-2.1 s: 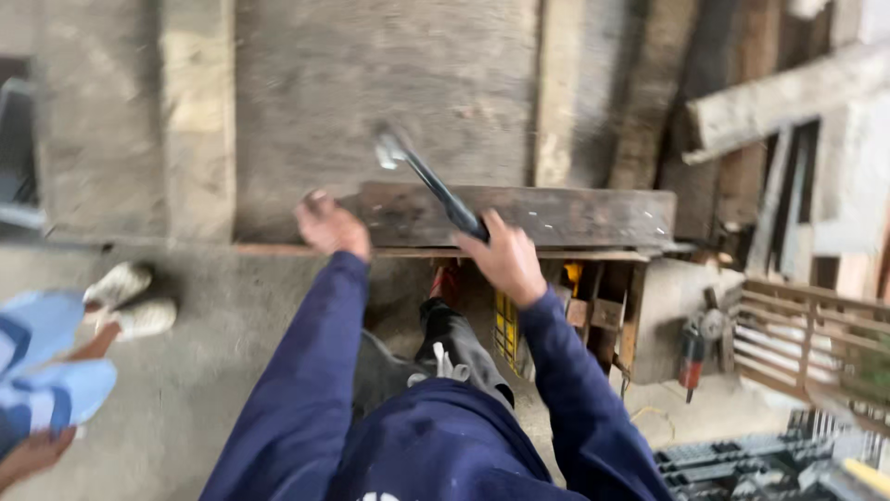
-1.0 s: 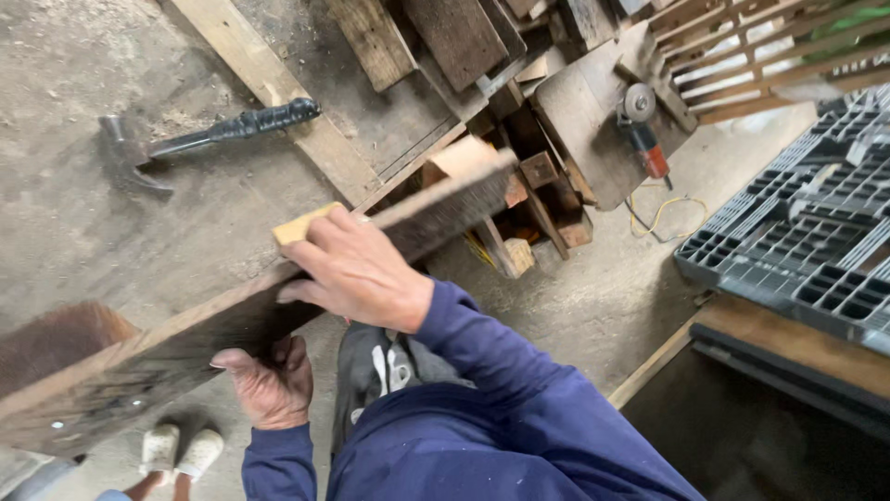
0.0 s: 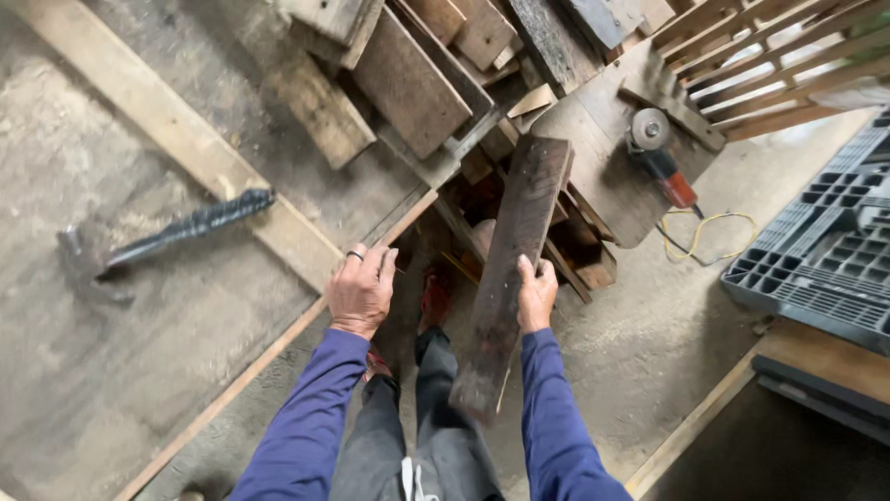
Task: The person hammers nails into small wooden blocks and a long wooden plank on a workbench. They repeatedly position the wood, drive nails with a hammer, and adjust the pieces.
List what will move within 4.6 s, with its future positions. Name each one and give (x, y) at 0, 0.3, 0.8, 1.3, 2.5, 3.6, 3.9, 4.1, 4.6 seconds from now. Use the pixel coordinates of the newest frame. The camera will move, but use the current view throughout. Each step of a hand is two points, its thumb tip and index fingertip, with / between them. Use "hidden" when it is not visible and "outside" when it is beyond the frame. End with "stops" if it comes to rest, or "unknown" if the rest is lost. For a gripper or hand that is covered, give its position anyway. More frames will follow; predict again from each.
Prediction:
dark plank with attached blocks: (512, 271) (490, 212) (466, 242) hidden hidden hidden hidden hidden hidden
orange-brown wooden block: hidden hidden hidden outside outside (139, 404) (111, 398) stops
pale weathered wooden block: hidden hidden hidden outside outside (27, 415) outside outside outside
left hand: (392, 250)/(384, 248) (401, 248)/(380, 249) (395, 242)/(371, 250) (368, 208)/(341, 206) outside (25, 492)/outside outside outside outside
right hand: (523, 253)/(524, 255) (494, 188)/(511, 191) (447, 171)/(452, 166) (330, 181)/(328, 175) outside (83, 422)/outside outside outside outside

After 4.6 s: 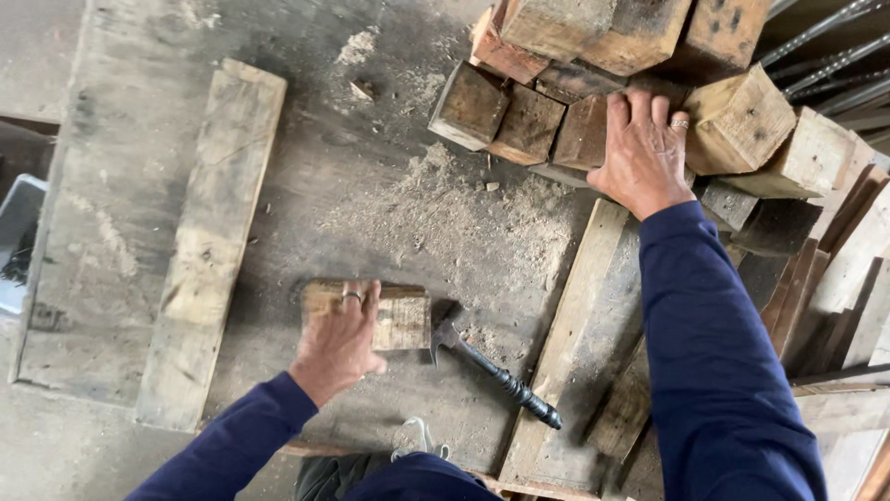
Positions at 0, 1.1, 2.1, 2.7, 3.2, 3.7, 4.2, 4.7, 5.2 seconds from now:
orange-brown wooden block: (321, 302) (321, 302) (321, 302) (324, 330) (312, 347) (330, 482) outside outside outside
pale weathered wooden block: (400, 317) outside stops
reddish-brown wooden block: (588, 135) outside outside outside outside (480, 500) (483, 493) (485, 493) outside
left hand: (381, 358)/(374, 273) outside/(402, 467) outside/(374, 467) (287, 419)/(306, 361) (296, 422)/(304, 360) outside/(328, 479) outside/(314, 483) (362, 452)/(351, 449) (380, 421)/(371, 403)
right hand: (592, 180)/(616, 98) outside/(472, 492) outside outside/(491, 494) outside/(491, 494) outside/(494, 497) outside/(496, 492) outside/(502, 494) outside

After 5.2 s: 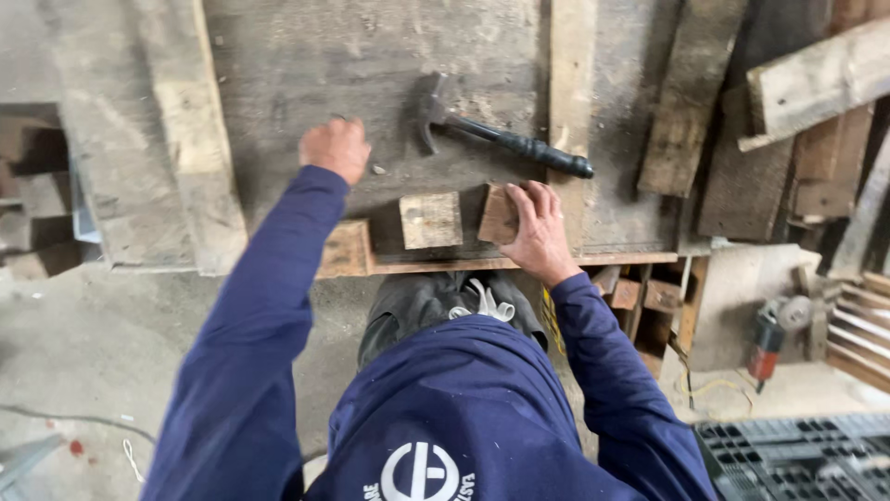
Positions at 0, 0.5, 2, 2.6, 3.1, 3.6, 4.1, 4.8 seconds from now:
orange-brown wooden block: (343, 248) (343, 248) (343, 248) (357, 239) (402, 213) stops
pale weathered wooden block: (431, 220) (426, 204) (521, 235) (510, 236) (523, 232) (535, 229) (547, 225) (547, 225)
reddish-brown wooden block: (502, 214) (615, 225) (673, 214) stops
long light wooden plank: (820, 77) (820, 77) (820, 77) (820, 77) (820, 77) outside outside (783, 133)
left hand: (371, 156)/(360, 147) (417, 232)/(405, 176) (347, 287)/(290, 219) (345, 271)/(340, 211) (600, 215)/(608, 187) (781, 125)/(779, 39) (734, 197)/(733, 233) (658, 187)/(634, 175)
right hand: (503, 242)/(513, 184) (594, 252)/(645, 201) (515, 285)/(517, 231) (506, 260)/(501, 215) (664, 174)/(696, 146) (746, 209)/(742, 196) (834, 169)/(795, 156) (685, 227)/(696, 205)

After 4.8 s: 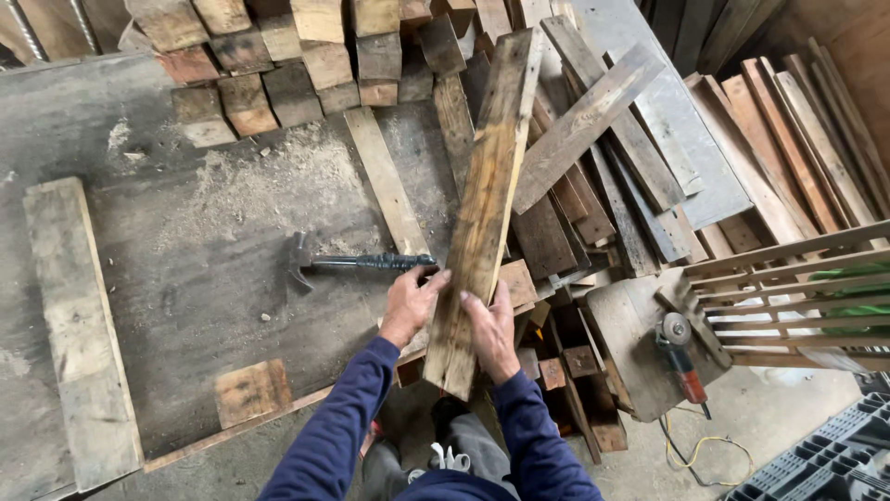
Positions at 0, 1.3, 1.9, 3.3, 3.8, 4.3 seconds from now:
reddish-brown wooden block: (516, 284) (516, 284) (516, 284) (508, 302) stops
long light wooden plank: (483, 209) (256, 294) (318, 323) (401, 338) stops
left hand: (446, 271)/(436, 269) (276, 280)/(285, 289) (335, 335)/(337, 350) (513, 335)/(489, 274) stops
right hand: (467, 294)/(474, 275) (460, 311)/(445, 298) (511, 286)/(508, 271) (480, 330)/(531, 306) stops

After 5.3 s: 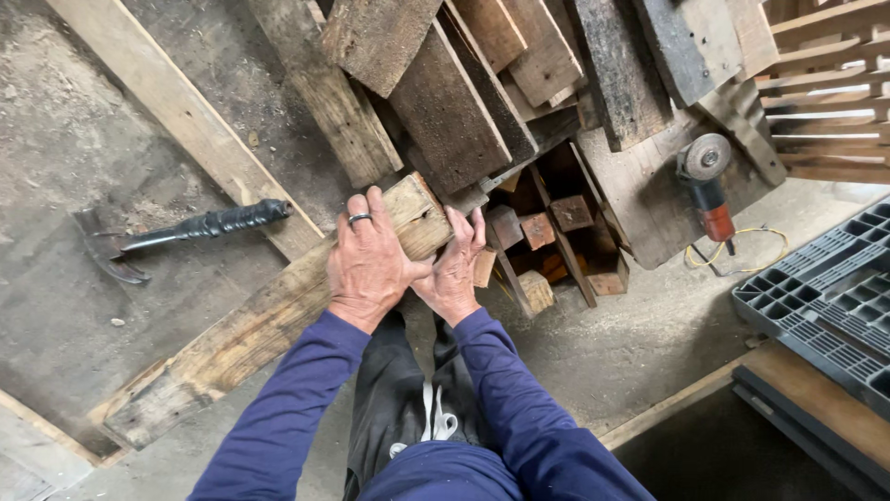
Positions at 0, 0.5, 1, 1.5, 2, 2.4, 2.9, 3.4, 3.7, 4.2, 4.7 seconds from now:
claw hammer with black handle: (181, 231) (181, 231) (185, 209) (140, 222) (413, 271) (507, 270) (490, 282) (464, 334) (475, 340) (455, 340) (529, 421)
reddish-brown wooden block: (434, 198) (437, 190) (439, 183) (442, 175) (442, 175) (442, 175) (442, 175) hidden hidden hidden hidden
long light wooden plank: (275, 315) (308, 285) stops
bunch of nails: hidden (277, 269) (222, 291) (161, 295) (265, 261) (416, 217) (417, 206) (417, 246) (428, 254) (433, 256) (418, 243)
left hand: (436, 268)/(368, 185) (245, 256)/(261, 253) (189, 276)/(190, 263) (130, 282)/(150, 289) (278, 260)/(285, 237) (431, 212)/(427, 205) (435, 204)/(430, 198) (435, 248)/(438, 239) (441, 256)/(446, 246) (437, 255)/(446, 243) (421, 248)/(430, 231)
right hand: (401, 255)/(450, 209) (443, 227)/(436, 201) (245, 208)/(229, 169) (218, 228)/(224, 204) (384, 327)/(395, 321) (472, 316)/(477, 318) (467, 326)/(474, 327) (432, 376)/(439, 370) (444, 385)/(451, 372) (439, 381)/(445, 380) (457, 428)/(463, 408)

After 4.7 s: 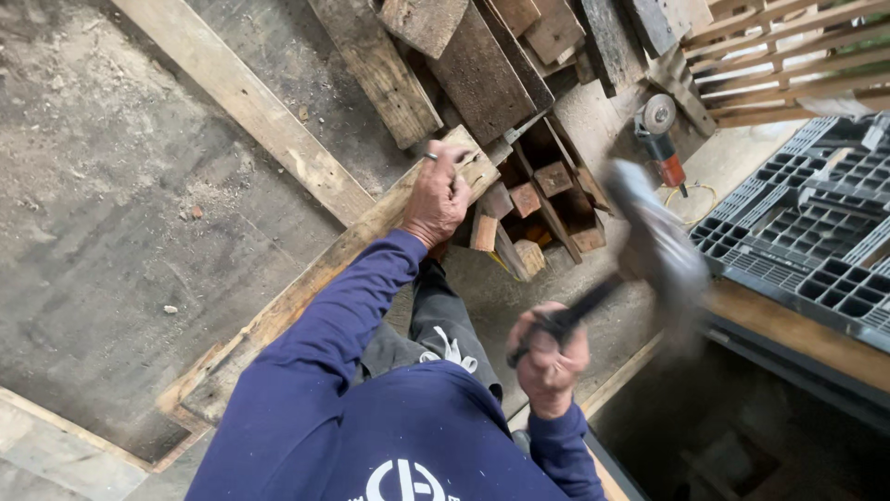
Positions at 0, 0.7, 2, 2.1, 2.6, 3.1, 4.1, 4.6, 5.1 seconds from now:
claw hammer with black handle: (605, 289) (516, 255) (498, 233) (496, 236) (498, 238) (498, 218) (637, 199) (528, 207) (456, 240)
bunch of nails: (456, 174) (423, 158) (435, 154) (434, 156) (425, 161) (436, 147) (385, 124) (379, 131) (284, 227)
left hand: (458, 180)/(468, 159) (426, 161)/(434, 149) (432, 136)/(440, 141) (439, 136)/(445, 142) (426, 157)/(419, 161) (445, 145)/(443, 133) (392, 133)/(386, 120) (384, 132)/(380, 121) (294, 215)/(287, 205)
right hand: (532, 327)/(530, 314) (508, 289)/(508, 299) (488, 275)/(489, 288) (486, 274)/(487, 287) (487, 278)/(488, 290) (492, 270)/(495, 280) (568, 303)/(560, 285) (498, 257)/(501, 258) (482, 288)/(482, 286)

